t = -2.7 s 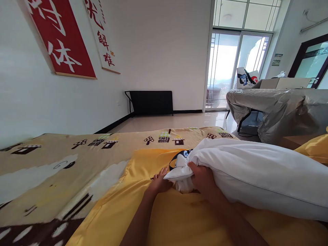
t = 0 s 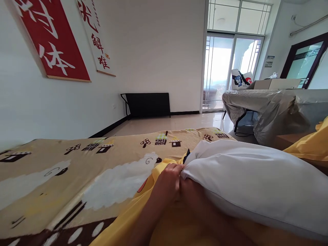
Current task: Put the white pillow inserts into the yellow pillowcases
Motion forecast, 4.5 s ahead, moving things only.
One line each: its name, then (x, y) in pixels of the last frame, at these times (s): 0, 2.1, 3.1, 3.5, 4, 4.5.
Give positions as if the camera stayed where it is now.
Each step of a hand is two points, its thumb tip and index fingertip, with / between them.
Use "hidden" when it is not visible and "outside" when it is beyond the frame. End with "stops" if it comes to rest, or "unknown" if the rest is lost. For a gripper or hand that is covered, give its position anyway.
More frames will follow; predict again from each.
white pillow insert: (254, 183) (244, 189) (251, 200) (254, 205) (265, 200) (266, 203)
yellow pillowcase: (164, 212) (144, 215) (130, 219) (128, 222) (121, 223) (130, 219)
left hand: (177, 175)/(187, 168) (183, 171)/(185, 174) (168, 175)/(169, 171) (157, 168)/(158, 167) (172, 173)/(174, 181) (189, 192)/(194, 195)
right hand: (183, 182)/(178, 176) (193, 231)/(182, 211) unknown

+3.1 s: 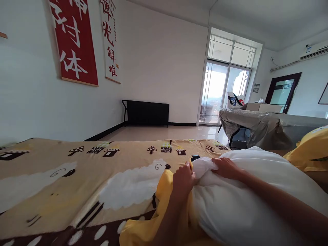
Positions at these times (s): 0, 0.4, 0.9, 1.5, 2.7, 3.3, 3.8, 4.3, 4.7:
white pillow insert: (261, 185) (263, 189) (270, 182) (270, 190) (258, 179) (262, 183) (260, 190) (258, 195) (256, 191)
yellow pillowcase: (161, 208) (161, 211) (164, 205) (171, 202) (173, 195) (180, 191) (181, 193) stops
left hand: (191, 172)/(190, 170) (182, 166)/(181, 167) (201, 167)/(202, 174) (217, 180)/(220, 183) (188, 179)/(189, 171) (216, 178)/(217, 173) (243, 222)/(240, 202) (252, 241)/outside outside

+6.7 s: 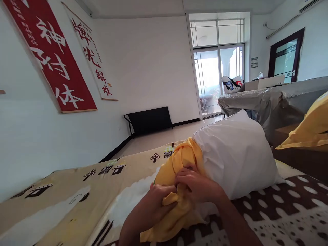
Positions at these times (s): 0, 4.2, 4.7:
yellow pillowcase: (177, 188) (164, 194) (164, 196)
right hand: (184, 189)/(177, 192) (166, 192)/(173, 192) (171, 182)/(180, 185)

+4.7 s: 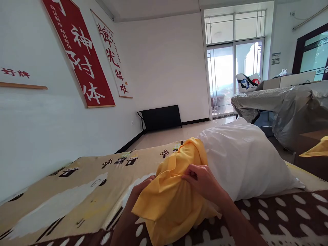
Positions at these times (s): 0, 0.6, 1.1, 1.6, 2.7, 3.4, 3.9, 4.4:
right hand: (182, 177)/(190, 182) (174, 196)/(174, 199) (173, 199)/(172, 203) (174, 193)/(176, 197) (172, 192)/(176, 195) (173, 194)/(179, 196) (174, 195)/(183, 198) (177, 179)/(180, 185)

